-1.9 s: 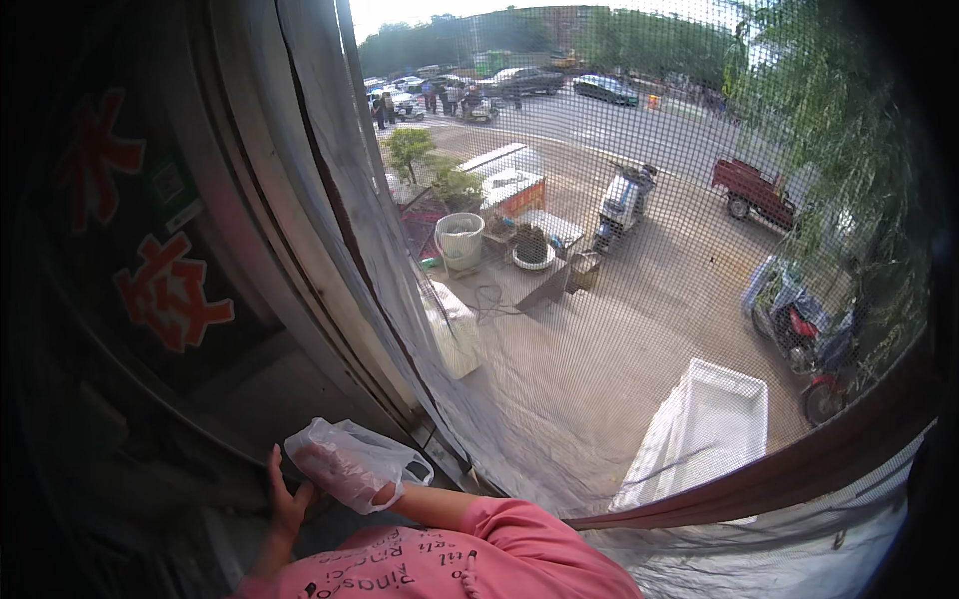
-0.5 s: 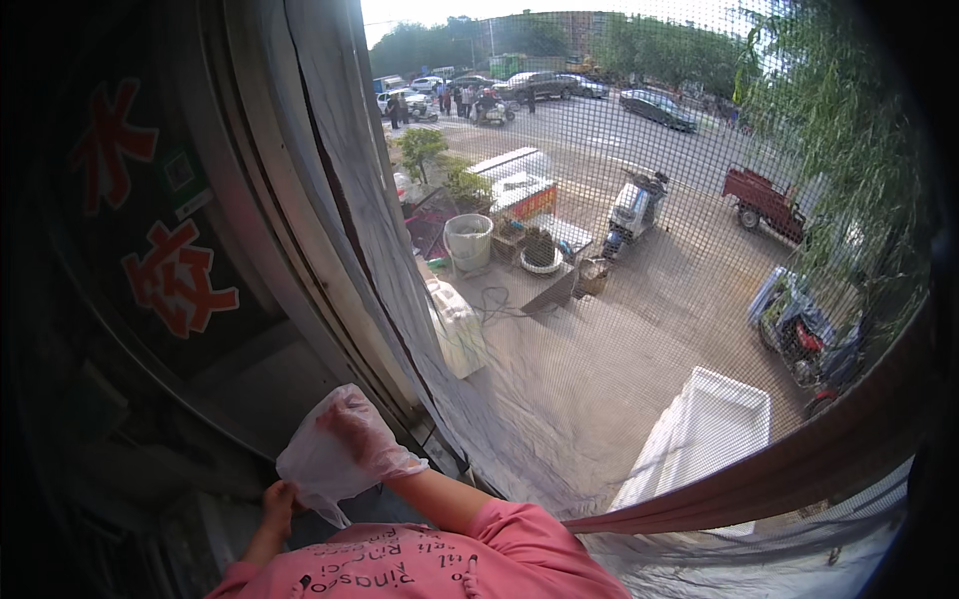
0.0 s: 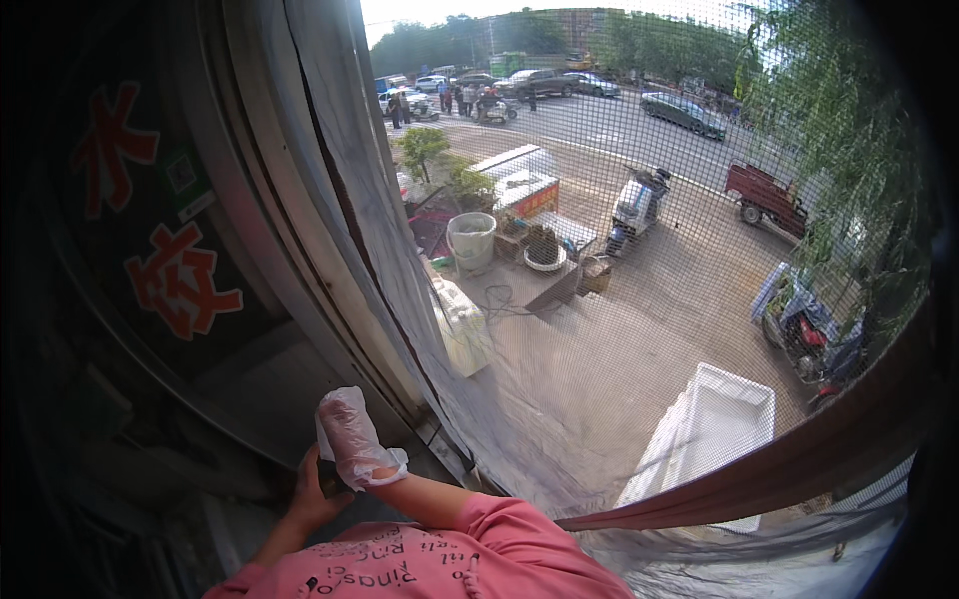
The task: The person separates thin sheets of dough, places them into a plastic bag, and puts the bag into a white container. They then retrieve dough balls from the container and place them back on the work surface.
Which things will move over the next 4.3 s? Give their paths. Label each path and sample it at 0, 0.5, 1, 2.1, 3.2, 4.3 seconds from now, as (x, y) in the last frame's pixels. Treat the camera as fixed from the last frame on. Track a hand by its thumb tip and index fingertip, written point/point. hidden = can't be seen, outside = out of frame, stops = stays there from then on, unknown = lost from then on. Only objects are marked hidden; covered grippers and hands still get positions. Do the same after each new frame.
translucent plastic bag: (351, 437) (350, 449) (349, 454) (365, 459) (281, 481) (345, 456)
left hand: (348, 491)/(326, 455) (320, 473)/(319, 478) (290, 468)/(307, 458) (319, 482)/(332, 478) (198, 440)/(215, 450) (323, 480)/(303, 453)
right hand: (323, 414)/(326, 412) (345, 402)/(346, 403) (356, 418)/(361, 422) (367, 429)/(372, 422) (369, 489)/(360, 487) (357, 440)/(370, 423)

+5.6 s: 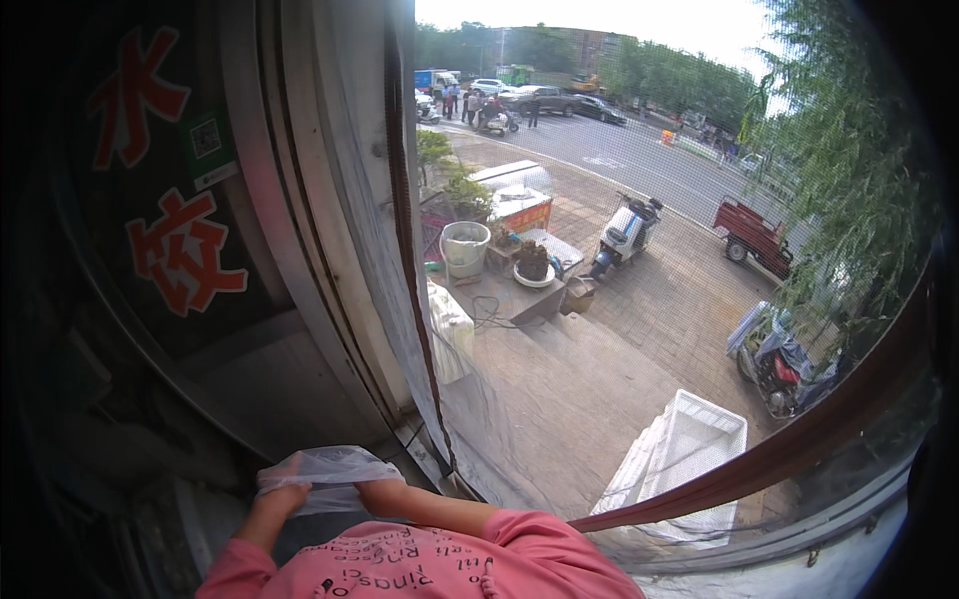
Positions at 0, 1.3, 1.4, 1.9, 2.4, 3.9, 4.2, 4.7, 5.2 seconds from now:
translucent plastic bag: (330, 475) (351, 487) (356, 488) (349, 479) (360, 459) hidden hidden hidden hidden
left hand: (309, 487)/(295, 461) (326, 505)/(332, 491) (330, 495)/(334, 482) (296, 492)/(291, 495) (328, 489)/(330, 483) unknown
right hand: (358, 491)/(350, 477) (379, 459)/(373, 450) (378, 459)/(372, 450) (390, 452)/(387, 449) (404, 492)/(397, 488) outside unknown

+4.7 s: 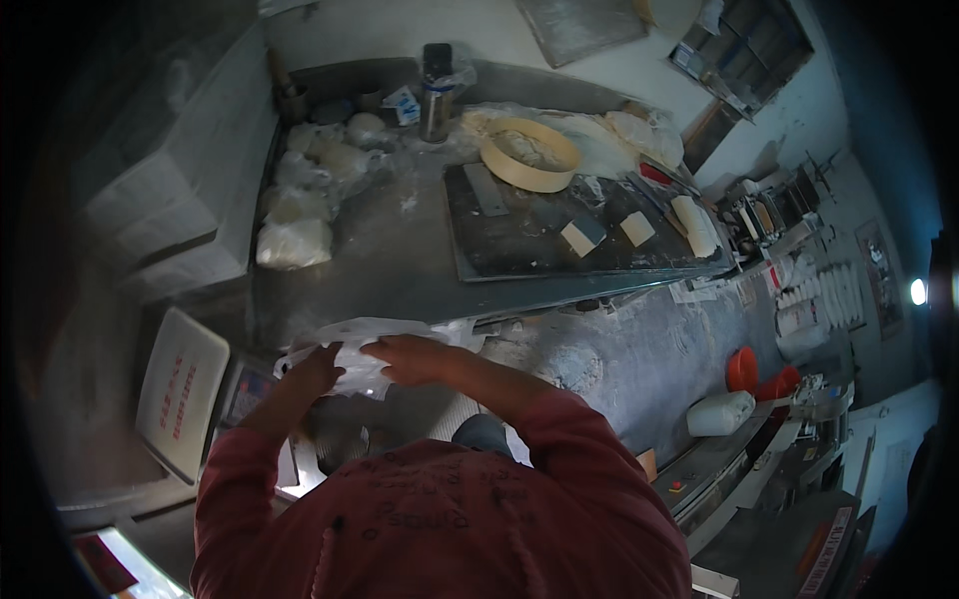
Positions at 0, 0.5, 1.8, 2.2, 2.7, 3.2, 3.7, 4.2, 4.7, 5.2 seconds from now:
translucent plastic bag: (357, 364) (367, 250) (359, 252) stops
stack of square dough sheets: (581, 235) (581, 235) (593, 179) (595, 174) (598, 187) (594, 190) (602, 162) (592, 179) (586, 186) (611, 185)
left hand: (344, 370)/(334, 346) (357, 225)/(358, 228) (585, 190)/(589, 195) (580, 178)/(588, 187) (564, 184)/(584, 196) (559, 176)/(573, 189) (582, 154)/(569, 161) (560, 165)/(573, 172) (565, 181)/(557, 191) (609, 198)/(586, 174)
right hand: (387, 374)/(370, 353) (564, 247)/(573, 215) (584, 180)/(582, 191) (579, 169)/(581, 181) (599, 178)/(590, 186) (585, 182)/(578, 187) (591, 163)/(575, 162) (599, 167)/(585, 164) (592, 181)/(573, 184) (612, 189)/(581, 184)

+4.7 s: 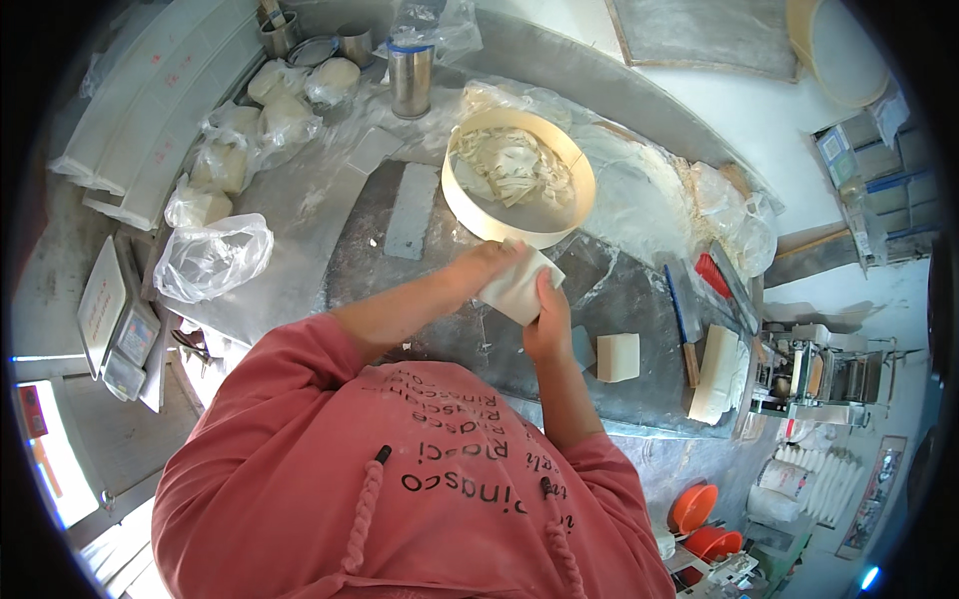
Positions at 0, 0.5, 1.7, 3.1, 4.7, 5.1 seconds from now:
stack of square dough sheets: (523, 285) (563, 308) (523, 292) (560, 290) (555, 295) (566, 288)
left hand: (515, 252)/(512, 255) (556, 321)/(549, 258) (501, 236)/(533, 251) (531, 266)/(550, 228) (551, 273)/(575, 239) (512, 290)/(526, 277)
right hand: (558, 273)/(529, 261) (600, 294)/(552, 263) (553, 260)/(538, 257) (582, 272)/(552, 245) (564, 267)/(535, 244) (592, 274)/(553, 246)

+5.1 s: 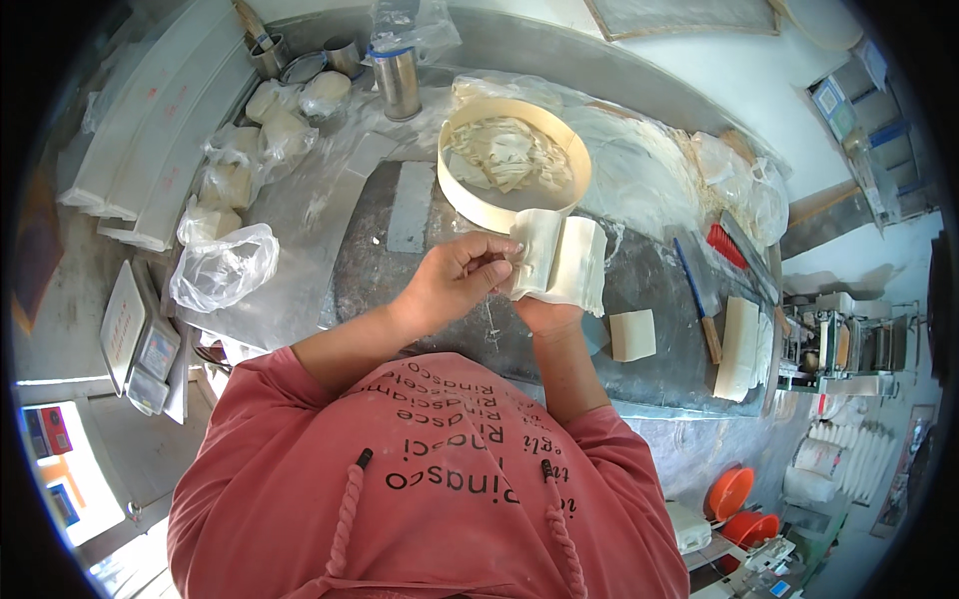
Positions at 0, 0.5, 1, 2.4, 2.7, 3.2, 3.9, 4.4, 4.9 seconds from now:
stack of square dough sheets: (559, 261) (558, 261) (555, 265) (535, 270) (539, 270) (532, 273) (523, 281) (509, 285) (550, 270)
left hand: (502, 266)/(515, 252) (497, 303)/(495, 303) (543, 253)/(537, 209) (480, 254)/(487, 251) (465, 256)/(477, 249) (490, 278)/(497, 271) (487, 281)/(492, 276) (514, 117)/(508, 111) (518, 267)/(518, 263)
right hand: (586, 245)/(544, 221) (588, 246)/(556, 221) (564, 242)/(532, 217) (567, 251)/(528, 228) (571, 249)/(530, 226) (527, 268)/(502, 244) (519, 274)/(493, 253) (526, 260)/(494, 247) (556, 241)/(521, 226)

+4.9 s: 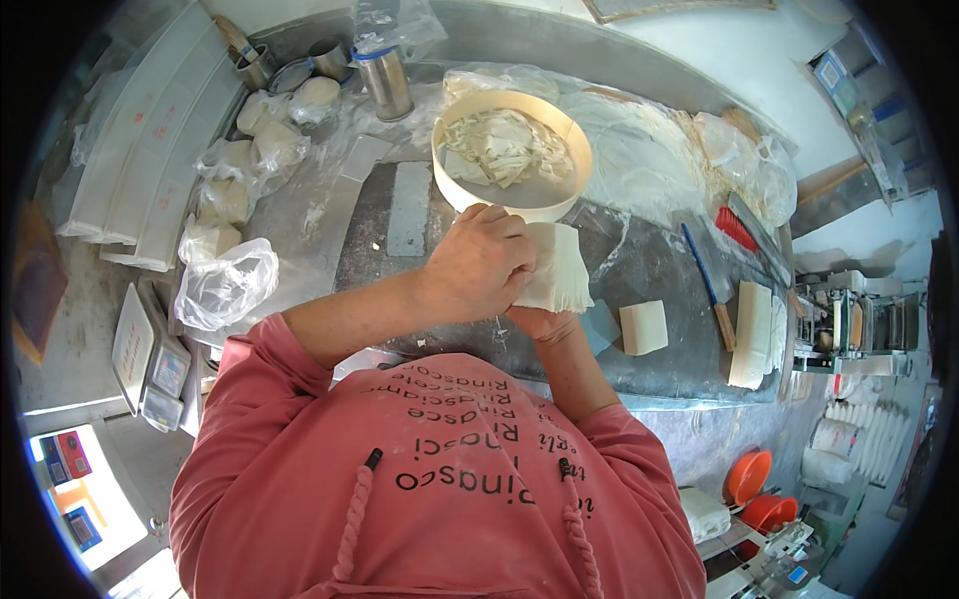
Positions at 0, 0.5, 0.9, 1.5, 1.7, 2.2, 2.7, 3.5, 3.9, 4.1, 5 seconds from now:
translucent plastic bag: (226, 285) (226, 285) (226, 285) (226, 285) (226, 285) (226, 285) (226, 285) (226, 285) (226, 285) (226, 285) (250, 296)
stack of square dough sheets: (553, 270) (525, 274) (548, 267) (546, 263) (541, 264) (535, 261) (531, 264) (490, 275) (364, 293) (308, 298) (234, 289)
left hand: (519, 269)/(519, 265) (506, 140)/(499, 140) (537, 250)/(520, 210) (517, 264)/(521, 219) (512, 259)/(514, 214) (498, 244)/(500, 217) (486, 252)/(493, 213) (442, 241)/(474, 259) (320, 266)/(366, 258) (264, 277)/(306, 268) (210, 284)/(241, 283)
right hand: (559, 238)/(522, 223) (555, 245)/(516, 231) (555, 247)/(523, 221) (526, 245)/(516, 227) (532, 240)/(517, 225) (507, 262)/(515, 231) (520, 259)/(522, 227) (496, 245)/(518, 238) (346, 264)/(374, 252) (288, 277)/(307, 266) (226, 274)/(236, 273)

